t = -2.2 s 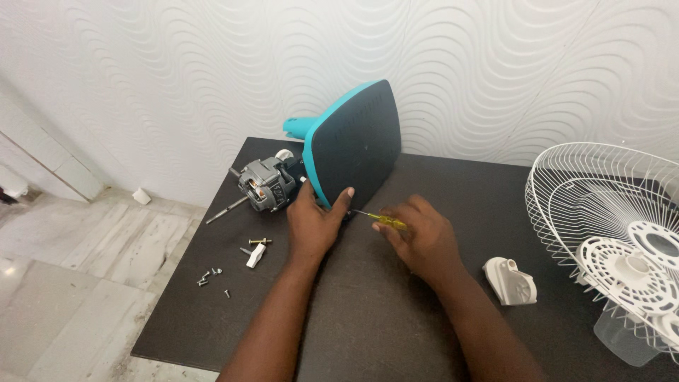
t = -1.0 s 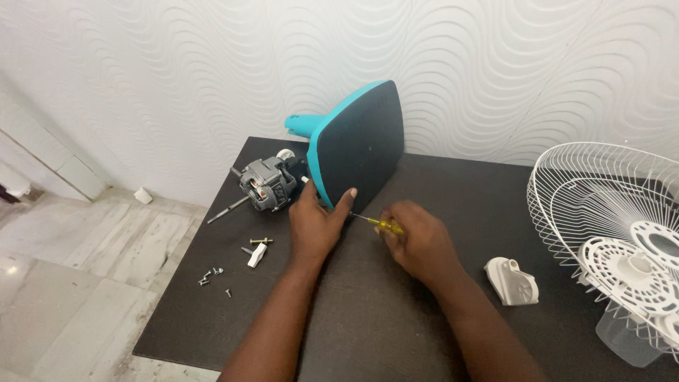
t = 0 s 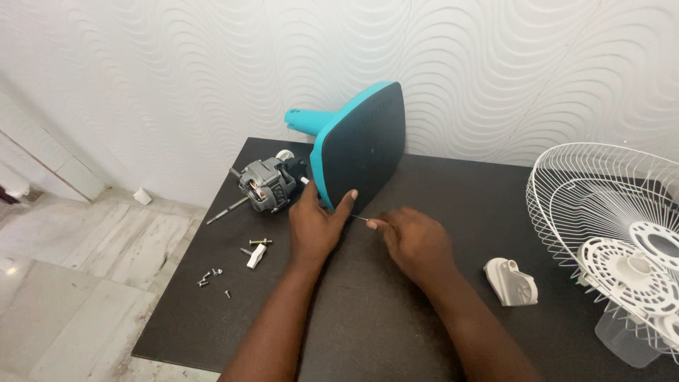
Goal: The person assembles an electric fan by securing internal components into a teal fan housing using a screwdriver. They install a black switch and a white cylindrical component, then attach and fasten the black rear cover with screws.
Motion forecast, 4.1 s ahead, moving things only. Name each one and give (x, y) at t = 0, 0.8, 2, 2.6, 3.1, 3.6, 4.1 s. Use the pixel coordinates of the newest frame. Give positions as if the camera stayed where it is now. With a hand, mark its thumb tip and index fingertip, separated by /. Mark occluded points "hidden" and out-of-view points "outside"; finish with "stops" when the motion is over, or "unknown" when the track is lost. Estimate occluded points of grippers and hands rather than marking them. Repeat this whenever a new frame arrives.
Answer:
left hand: (353, 194)/(334, 187) (353, 193)/(332, 181) (357, 194)/(331, 182) (354, 193)/(330, 172) (353, 193)/(327, 175) stops
right hand: (371, 227)/(383, 224) (374, 225)/(385, 223) (368, 228)/(379, 226) (367, 231)/(380, 226) (379, 231)/(379, 223) (369, 228)/(372, 221) (364, 236)/(376, 235)

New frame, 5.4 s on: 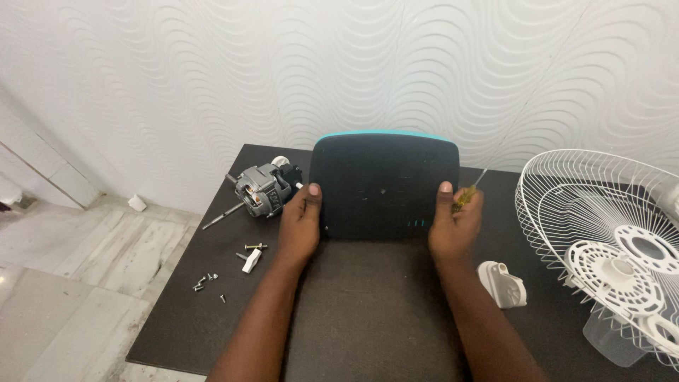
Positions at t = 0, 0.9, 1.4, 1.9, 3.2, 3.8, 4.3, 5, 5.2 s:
teal fan base with black cover: (384, 187) (383, 192) (388, 192) (387, 192) (384, 193) (376, 184) (390, 158) (386, 155) (410, 171)
left hand: (316, 183)/(328, 190) (321, 195)/(306, 193) (310, 260)/(302, 238) (270, 298)/(252, 283) (242, 282)/(233, 280) (362, 243)/(362, 243) (351, 212)/(364, 215) (373, 210)/(354, 222) (376, 216)/(353, 210)
right hand: (446, 184)/(451, 201) (449, 191)/(454, 204) (449, 193)/(457, 205) (448, 193)/(457, 204) (446, 195)/(455, 206) (432, 198)/(446, 202) (445, 189)/(449, 202) (430, 199)/(451, 198) (435, 193)/(456, 198)

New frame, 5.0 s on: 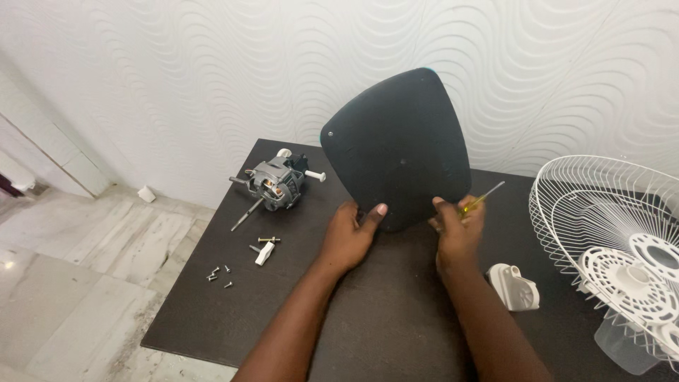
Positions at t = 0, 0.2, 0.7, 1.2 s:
teal fan base with black cover: (399, 152) (423, 169) (416, 164) (413, 157)
yellow-handled screwdriver: (477, 201) (482, 199) (478, 198) (447, 216)
left hand: (385, 207)/(365, 218) (387, 212)/(364, 206) (367, 194)/(350, 183) (373, 201)/(359, 205)
right hand: (442, 197)/(463, 197) (448, 192)/(468, 197) (436, 191)/(463, 201) (418, 196)/(445, 190)

